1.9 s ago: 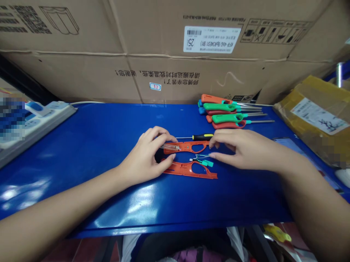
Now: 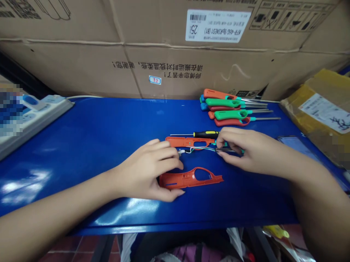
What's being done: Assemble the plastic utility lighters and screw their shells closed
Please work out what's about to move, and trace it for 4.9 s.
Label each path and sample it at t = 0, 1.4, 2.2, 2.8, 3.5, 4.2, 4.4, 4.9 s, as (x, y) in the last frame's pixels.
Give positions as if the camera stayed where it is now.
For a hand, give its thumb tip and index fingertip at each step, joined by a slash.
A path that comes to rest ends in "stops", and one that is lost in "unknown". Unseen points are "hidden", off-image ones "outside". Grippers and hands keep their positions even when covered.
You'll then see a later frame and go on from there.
orange lighter shell half: (189, 178) (184, 163) (183, 162) (184, 164) (187, 164) stops
metal lighter nozzle with wired igniter: (225, 151) (214, 163) (214, 163) (225, 163) (228, 166) stops
left hand: (180, 189)/(179, 172) (177, 171)/(176, 164) (176, 171)/(177, 165) (178, 172)/(179, 159) (185, 176)/(184, 172) stops
right hand: (222, 153)/(222, 151) (216, 161)/(217, 168) (214, 160)/(218, 167) (212, 165)/(213, 161) (217, 171)/(218, 163) (223, 168)/(227, 167) (223, 167)/(228, 166) (223, 166)/(231, 167)

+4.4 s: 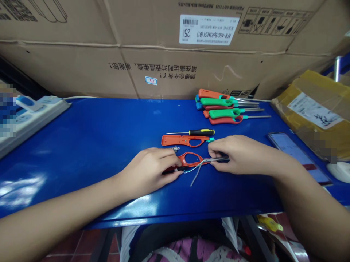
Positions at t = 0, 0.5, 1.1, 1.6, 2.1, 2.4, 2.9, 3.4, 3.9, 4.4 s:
teal plastic trigger: (212, 139) (212, 139) (212, 139) (212, 139) (213, 141) (214, 141) (211, 152) (206, 151) (198, 146) (193, 154)
right hand: (217, 162)/(221, 161) (216, 161)/(224, 162) (215, 162)/(224, 164) (216, 161)/(225, 163) (211, 148)/(225, 147) (214, 143)/(216, 137) (216, 158)/(221, 159) (206, 157)/(205, 152) (193, 151)/(194, 147) (188, 156)/(195, 151)

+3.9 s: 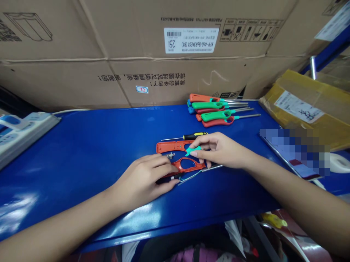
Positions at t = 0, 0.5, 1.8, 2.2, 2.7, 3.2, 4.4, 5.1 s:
orange lighter shell half: (179, 164) (178, 166) (175, 162) (176, 162) (173, 169) (172, 169) (176, 170) (177, 170)
teal plastic trigger: (192, 151) (188, 159) (185, 164) (184, 165) (183, 163) (183, 160) (183, 164) (183, 164)
left hand: (177, 180)/(181, 173) (178, 183)/(177, 176) (173, 171)/(171, 172) (175, 172)/(175, 169) (174, 169)/(175, 167) (176, 175)/(179, 165) (177, 177)/(179, 169) (177, 176)/(179, 168)
right hand: (188, 156)/(189, 152) (183, 162)/(190, 156) (195, 165)/(197, 170) (195, 166)/(196, 170) (194, 165)/(195, 168) (193, 161)/(195, 165) (196, 167)/(198, 172) (196, 166)/(196, 170)

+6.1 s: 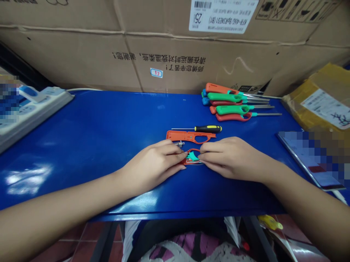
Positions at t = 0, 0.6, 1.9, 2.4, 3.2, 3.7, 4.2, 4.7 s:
orange lighter shell half: (186, 161) (187, 154) (187, 154) (188, 154) (187, 153) (188, 154) (190, 154) (191, 153)
metal lighter nozzle with wired igniter: hidden (237, 182) (212, 156) (214, 156) (220, 148) (216, 155) (225, 149) (223, 147)
right hand: (205, 161)/(203, 163) (221, 165)/(226, 166) (218, 157)/(218, 163) (218, 155)/(217, 163) (206, 154)/(210, 157) (205, 161)/(204, 161) (211, 153)/(215, 156) (209, 152)/(215, 155)

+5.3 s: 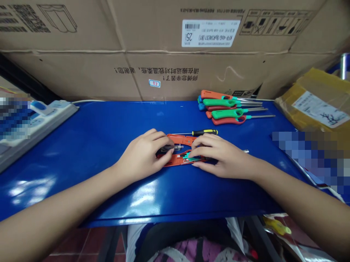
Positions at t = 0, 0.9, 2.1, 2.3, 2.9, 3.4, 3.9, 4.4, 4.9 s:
clear gas tank: (171, 148) (175, 149) (176, 152) (176, 152) (177, 153) (177, 153) (177, 153) (177, 156) (178, 157)
left hand: (171, 150)/(172, 148) (173, 149)/(170, 151) (181, 156)/(187, 153) (182, 156)/(187, 153) (181, 158)/(187, 154) (180, 157)/(187, 153) (182, 157)/(187, 154) (182, 160)/(187, 157) (183, 161)/(189, 157)
right hand: (195, 164)/(191, 161) (194, 165)/(193, 166) (195, 155)/(195, 158) (195, 155)/(195, 159) (194, 156)/(195, 161) (195, 157)/(197, 162) (195, 157)/(196, 162) (197, 159)/(195, 164) (198, 158)/(193, 163)

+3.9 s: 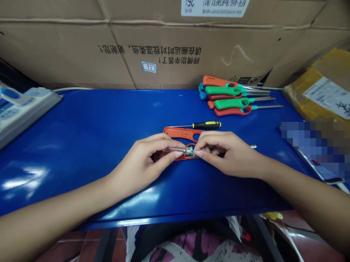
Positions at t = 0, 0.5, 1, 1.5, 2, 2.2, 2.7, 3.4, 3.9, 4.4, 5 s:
clear gas tank: (176, 149) (176, 153) (177, 154) (174, 151) (175, 152) (175, 152) (174, 155) (173, 152) (175, 155) (170, 158) (169, 158)
left hand: (181, 154)/(187, 150) (182, 157)/(188, 153) (183, 158)/(189, 153) (183, 155)/(187, 151) (184, 156)/(189, 154) (183, 157)/(188, 154) (183, 158)/(187, 156) (183, 154)/(185, 152) (174, 155)/(184, 154) (177, 162)/(183, 158) (174, 160)/(178, 159)
right hand: (196, 153)/(197, 158) (199, 155)/(196, 161) (200, 155)/(194, 159) (199, 151)/(195, 154) (198, 154)/(195, 155) (197, 153)/(193, 155) (197, 155)/(192, 157) (196, 151)/(194, 155) (195, 151)/(191, 152) (194, 156)/(189, 153) (202, 162)/(189, 156)

